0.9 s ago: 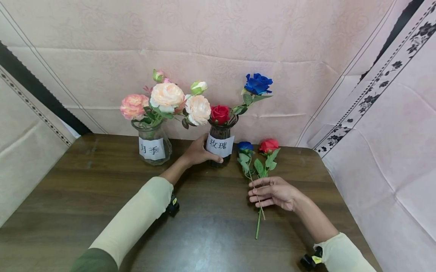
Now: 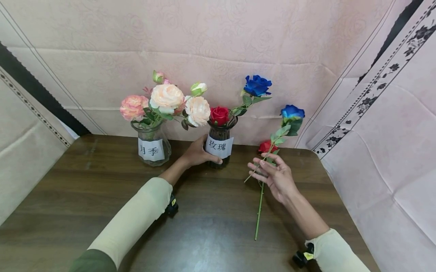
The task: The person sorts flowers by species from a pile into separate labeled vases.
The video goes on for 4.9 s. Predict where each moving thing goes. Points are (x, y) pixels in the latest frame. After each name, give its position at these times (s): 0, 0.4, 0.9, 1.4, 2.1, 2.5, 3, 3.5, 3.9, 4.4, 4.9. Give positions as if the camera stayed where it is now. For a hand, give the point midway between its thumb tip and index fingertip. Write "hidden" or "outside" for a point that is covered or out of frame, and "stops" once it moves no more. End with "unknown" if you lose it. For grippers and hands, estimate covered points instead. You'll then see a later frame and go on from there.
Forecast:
blue rose: (283, 131) (304, 130) (319, 121) (317, 107) (292, 95) (279, 105) (266, 111) (247, 113) stops
right hand: (260, 158) (270, 148) (276, 131) (268, 115) (244, 114) (235, 118) (234, 125) (244, 139) (253, 150) (263, 170) (260, 190)

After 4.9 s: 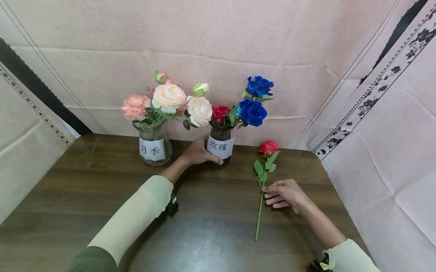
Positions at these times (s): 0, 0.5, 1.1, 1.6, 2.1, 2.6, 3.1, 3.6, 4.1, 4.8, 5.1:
red rose: (266, 168) (265, 169) (270, 169) (277, 161) (291, 152) (303, 146) (314, 127) (320, 117) (319, 108) (307, 100) (297, 99)
right hand: (260, 191) (256, 200) (256, 193) (256, 179) (263, 169) (270, 158) (276, 140) (278, 125) (272, 114) (255, 112) (243, 117)

